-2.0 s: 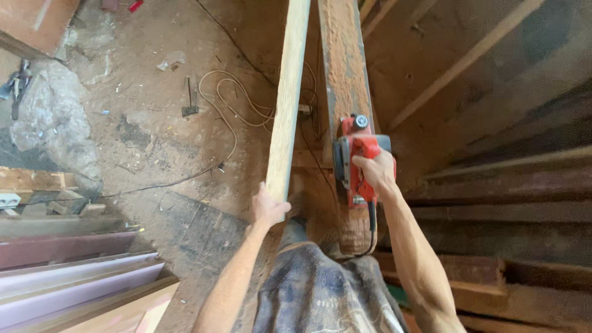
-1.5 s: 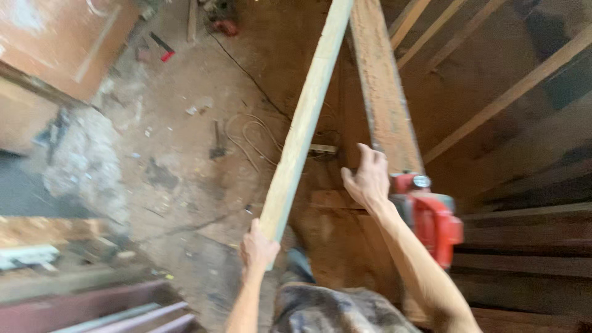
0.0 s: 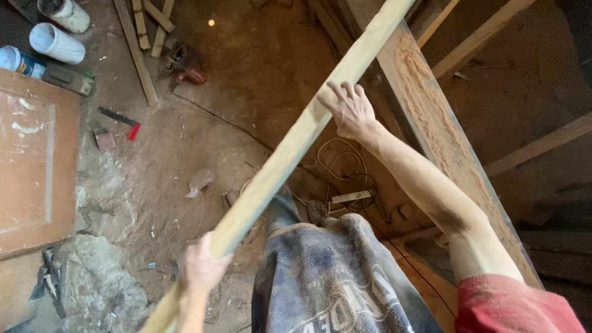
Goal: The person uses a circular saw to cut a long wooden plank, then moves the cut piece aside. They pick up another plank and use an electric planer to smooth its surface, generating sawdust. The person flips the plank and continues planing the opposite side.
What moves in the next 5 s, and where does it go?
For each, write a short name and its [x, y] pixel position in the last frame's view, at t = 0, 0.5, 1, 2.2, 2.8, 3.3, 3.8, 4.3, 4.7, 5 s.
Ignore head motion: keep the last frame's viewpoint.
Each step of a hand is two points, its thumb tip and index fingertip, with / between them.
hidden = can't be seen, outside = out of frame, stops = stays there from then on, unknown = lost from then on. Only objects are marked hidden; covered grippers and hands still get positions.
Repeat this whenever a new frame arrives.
long pale wooden plank: [314, 120] [342, 29] outside outside [401, 41] [441, 67] [456, 102] [496, 172] [503, 189] [496, 221]
left hand: [231, 253]/[214, 233] [183, 202]/[166, 180] [277, 104]/[269, 85] outside outside [406, 104]/[445, 82] [457, 219]/[487, 193] [510, 250]/[501, 216] [490, 283]/[483, 262] outside/[456, 325]
right hand: [344, 125]/[317, 96] [298, 96]/[286, 81] [288, 91]/[284, 81] [401, 15]/outside [382, 27]/[399, 19] [422, 103]/[445, 110] [436, 253]/[449, 261] outside outside outside

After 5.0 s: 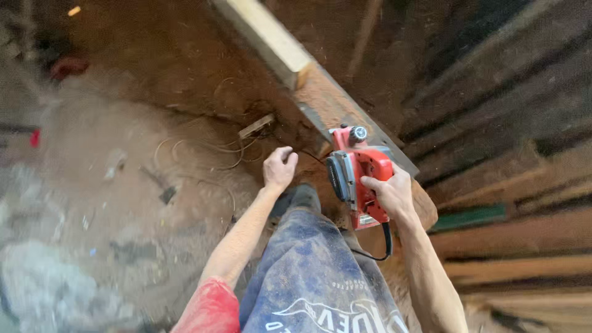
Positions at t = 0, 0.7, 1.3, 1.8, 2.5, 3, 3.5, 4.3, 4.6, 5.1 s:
long pale wooden plank: [254, 28] outside [257, 71] [281, 110] [305, 102] [374, 84] [349, 118] [356, 140] stops
red electric planer: [361, 178] [357, 140] [376, 144] [371, 150] [376, 135] [375, 153] [415, 191] [471, 222] [445, 229] [402, 173]
left hand: [294, 155]/[289, 149] [310, 67]/[269, 70] [342, 190]/[312, 178] [357, 232]/[347, 219] [397, 235]/[381, 205] [428, 217]/[434, 149] [439, 207]/[415, 193] [394, 195]/[370, 185] [396, 215]/[374, 188] [405, 215]/[379, 191]
right hand: [363, 180]/[368, 165] [356, 141]/[361, 132] [379, 148]/[373, 131] [377, 161]/[373, 146] [377, 152]/[371, 146] [378, 162]/[372, 150] [426, 175]/[416, 180] [532, 239]/[508, 246] [486, 246]/[474, 250] [425, 169]/[419, 179]

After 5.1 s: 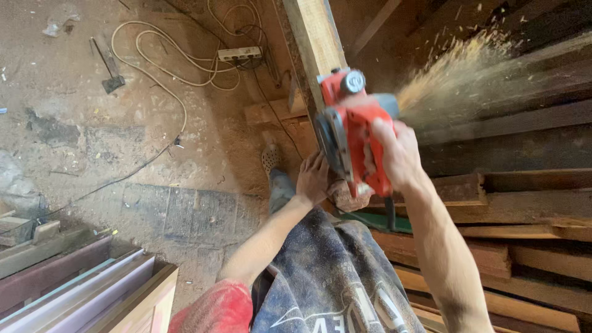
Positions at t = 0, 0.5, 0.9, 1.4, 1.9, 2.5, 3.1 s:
long pale wooden plank: [314, 37] [314, 37] [314, 37] [328, 57] [298, 43] outside hidden
red electric planer: [356, 134] [330, 48] [378, 172] [425, 215] [379, 187] [361, 169] [360, 172]
left hand: [342, 183]/[328, 150] [333, 183]/[325, 146] [327, 182]/[324, 174] [327, 143]/[347, 145] [296, 156]/[332, 158] [307, 44]/[413, 78] [375, 3]/[469, 59]
right hand: [375, 122]/[366, 135] [340, 1]/[332, 30] [396, 163]/[376, 167] [427, 222]/[429, 220] [372, 188]/[373, 180] [358, 170]/[359, 170] [361, 173]/[362, 170]

